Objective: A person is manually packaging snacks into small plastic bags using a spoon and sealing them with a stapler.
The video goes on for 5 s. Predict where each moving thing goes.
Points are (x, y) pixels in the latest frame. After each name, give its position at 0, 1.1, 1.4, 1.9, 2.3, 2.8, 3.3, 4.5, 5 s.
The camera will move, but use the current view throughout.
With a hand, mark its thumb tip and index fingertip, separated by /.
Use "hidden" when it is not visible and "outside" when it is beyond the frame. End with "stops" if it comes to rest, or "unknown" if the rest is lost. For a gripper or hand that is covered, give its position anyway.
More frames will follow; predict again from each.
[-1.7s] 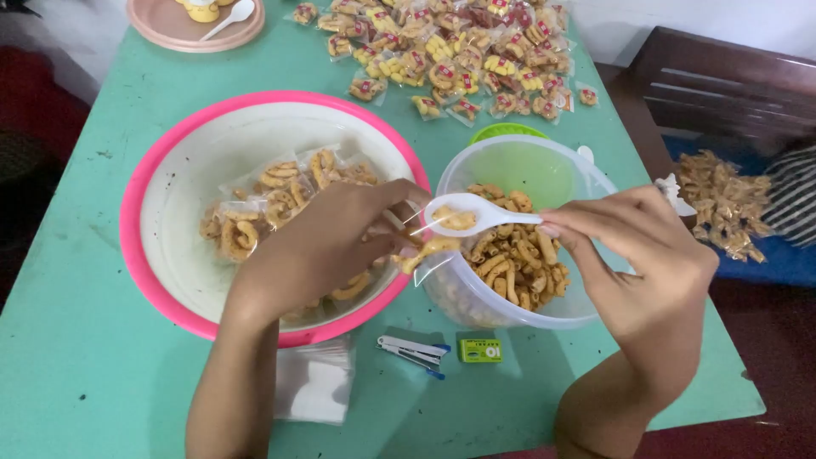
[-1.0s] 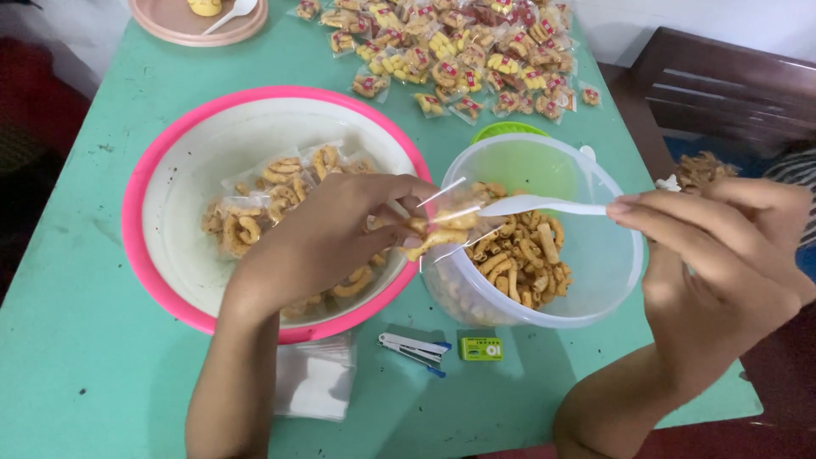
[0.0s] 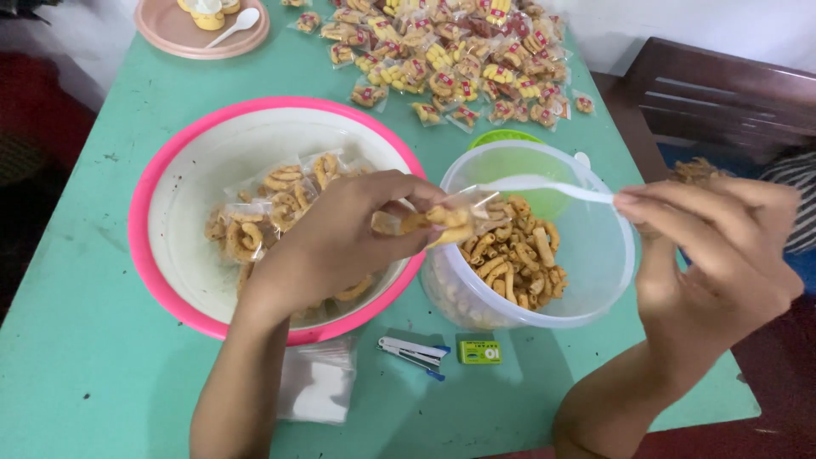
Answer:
white plastic spoon: (542, 186) (528, 293) stops
small clear bag of snacks: (449, 223) (472, 193) (502, 241) (492, 263) (492, 268) (493, 292) (484, 269) (477, 281) (468, 282)
left hand: (442, 230)/(458, 215) (469, 194)/(475, 176) (496, 244)/(502, 234) (509, 252)/(526, 235) (487, 238)/(508, 219) (492, 257)/(520, 249) (499, 259)/(522, 224) (473, 264)/(482, 249) unknown
right hand: (668, 181)/(619, 196) (518, 266)/(491, 208) (514, 254)/(531, 188) (522, 243)/(533, 223) (533, 231)/(543, 218) (556, 253)/(542, 252) (522, 263)/(550, 221) (593, 396)/(576, 380) (399, 379)/(408, 348)

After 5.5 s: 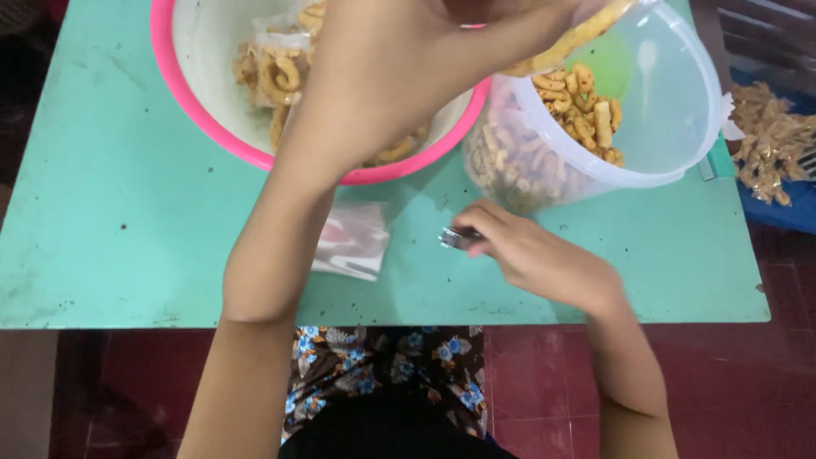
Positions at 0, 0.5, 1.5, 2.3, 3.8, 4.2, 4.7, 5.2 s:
small clear bag of snacks: (574, 38) (578, 30) (677, 29) (646, 66) (681, 50) (674, 39) (675, 55) (639, 50)
blue and silver stapler: (467, 238) outside outside (789, 158) (753, 114) (740, 114) (740, 128) (761, 100)
left hand: outside/(509, 17) (571, 22)/outside (656, 111)/(687, 92) (645, 172)/(652, 167) (660, 116)/(664, 110) (658, 110)/(656, 99) (656, 126)/(633, 131) (624, 61)/(602, 90)
right hand: (498, 249)/(457, 238) outside outside outside/(797, 185) outside/(812, 126) outside/(792, 123) outside/(786, 132) outside

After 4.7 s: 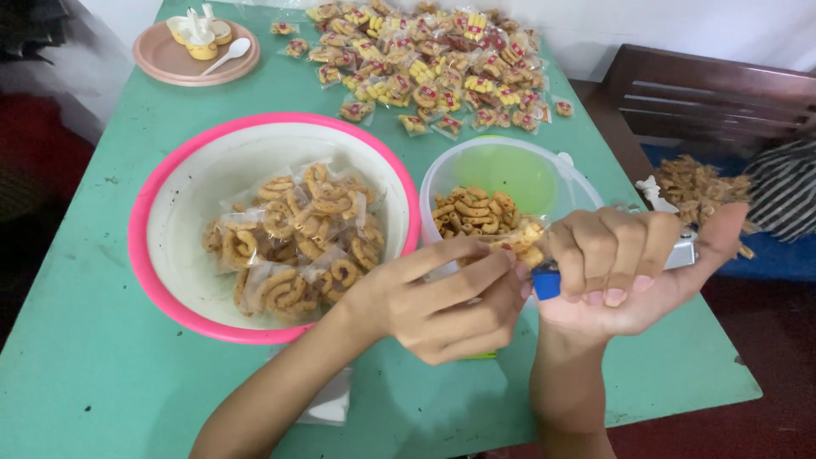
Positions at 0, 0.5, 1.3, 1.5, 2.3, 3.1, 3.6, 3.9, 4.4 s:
small clear bag of snacks: (523, 242) (496, 240) (395, 184) (401, 182) (383, 165) (446, 179) hidden hidden hidden
blue and silver stapler: (615, 268) (611, 250) (430, 350) (426, 370) (420, 346) stops
left hand: (519, 303)/(513, 298) (487, 248)/(477, 271) (401, 198)/(397, 159) (410, 198)/(401, 164) (395, 179)/(369, 151) (440, 202)/(419, 163) (343, 165)/(358, 155) (342, 168)/(368, 158) (398, 202)/(417, 185)
right hand: (741, 216)/(640, 280) (732, 242)/(648, 268) (394, 371)/(413, 348) (395, 373)/(421, 359) (407, 357)/(421, 340) (457, 215)/(469, 211) (358, 266)/(362, 267) (351, 278)/(358, 274) (389, 268)/(389, 265)

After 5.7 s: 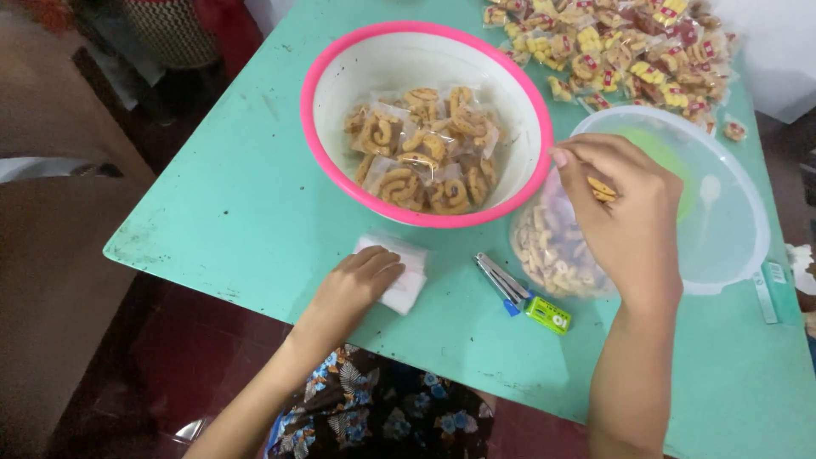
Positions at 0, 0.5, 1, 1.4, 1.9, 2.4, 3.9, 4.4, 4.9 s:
small empty clear plastic bag: (393, 272) (394, 272) (412, 276) (563, 193) (647, 138) (638, 138) (666, 128) (636, 153) (622, 161)
left hand: (379, 283)/(400, 268) (395, 285)/(403, 273) (424, 288)/(432, 277) (555, 183)/(565, 186) (661, 134)/(679, 122) (602, 144)/(631, 107) (633, 130)/(675, 86) (622, 137)/(660, 122) (613, 153)/(659, 130)
right hand: (560, 155)/(555, 154) (552, 154)/(546, 157) (562, 150)/(554, 152) (678, 183)/(630, 121) (661, 145)/(702, 129) (673, 154)/(730, 128) (705, 146)/(693, 148) (672, 180)/(642, 167) (645, 181)/(628, 163)

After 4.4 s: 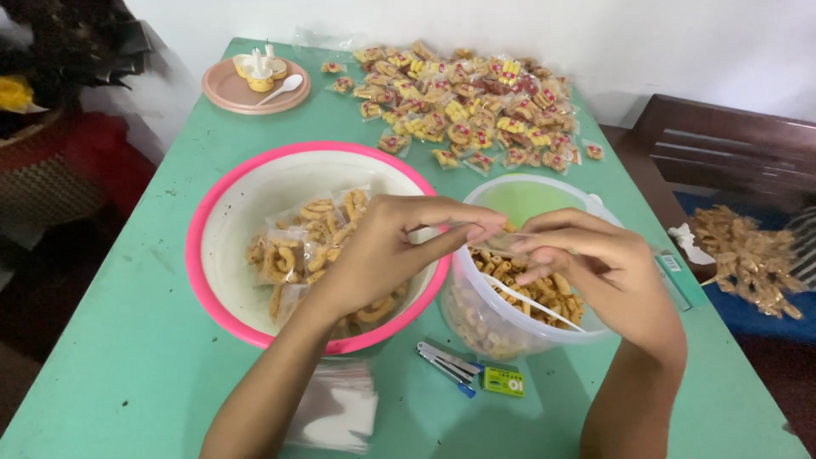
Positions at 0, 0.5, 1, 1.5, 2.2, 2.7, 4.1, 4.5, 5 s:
white plastic spoon: (532, 302) (532, 302) (532, 302) (532, 302) hidden hidden (529, 302) (518, 283) (518, 277)
small empty clear plastic bag: (500, 241) (492, 247) (493, 243) (489, 249) (465, 251) (467, 259) (479, 262) (476, 258) (473, 257)
left hand: (479, 237)/(504, 218) (480, 248)/(507, 223) (482, 253)/(513, 229) (476, 243)/(507, 234) (467, 255)/(493, 240) (464, 267)/(504, 245) (465, 276)/(490, 258) (463, 270)/(490, 247) (462, 271)/(486, 246)
right hand: (539, 253)/(511, 247) (521, 255)/(501, 244) (512, 258)/(498, 245) (514, 271)/(495, 242) (488, 277)/(467, 246) (491, 283)/(483, 257) (534, 311)/(531, 275) (552, 299)/(539, 291) (564, 267)/(539, 269)

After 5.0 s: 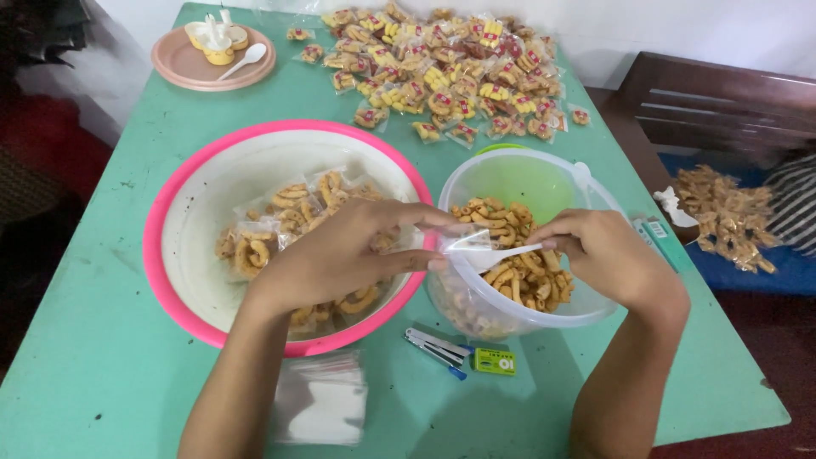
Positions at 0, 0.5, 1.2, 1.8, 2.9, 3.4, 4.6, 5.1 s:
white plastic spoon: (505, 254) (504, 252) (501, 257) (496, 258) (506, 246) (520, 236) stops
small empty clear plastic bag: (456, 245) (457, 242) (456, 238) (456, 238) (438, 238) (419, 241) (426, 245) (428, 241)
left hand: (445, 262)/(470, 231) (446, 260)/(468, 229) (447, 256)/(469, 229) (444, 257)/(468, 230) (432, 256)/(457, 222) (394, 257)/(439, 223) (423, 275)/(447, 214) (422, 272)/(441, 214)
right hand: (553, 242)/(526, 245) (563, 236)/(530, 242) (553, 242)/(520, 249) (543, 250)/(512, 248) (553, 233)/(527, 234) (578, 219)/(552, 218) stops

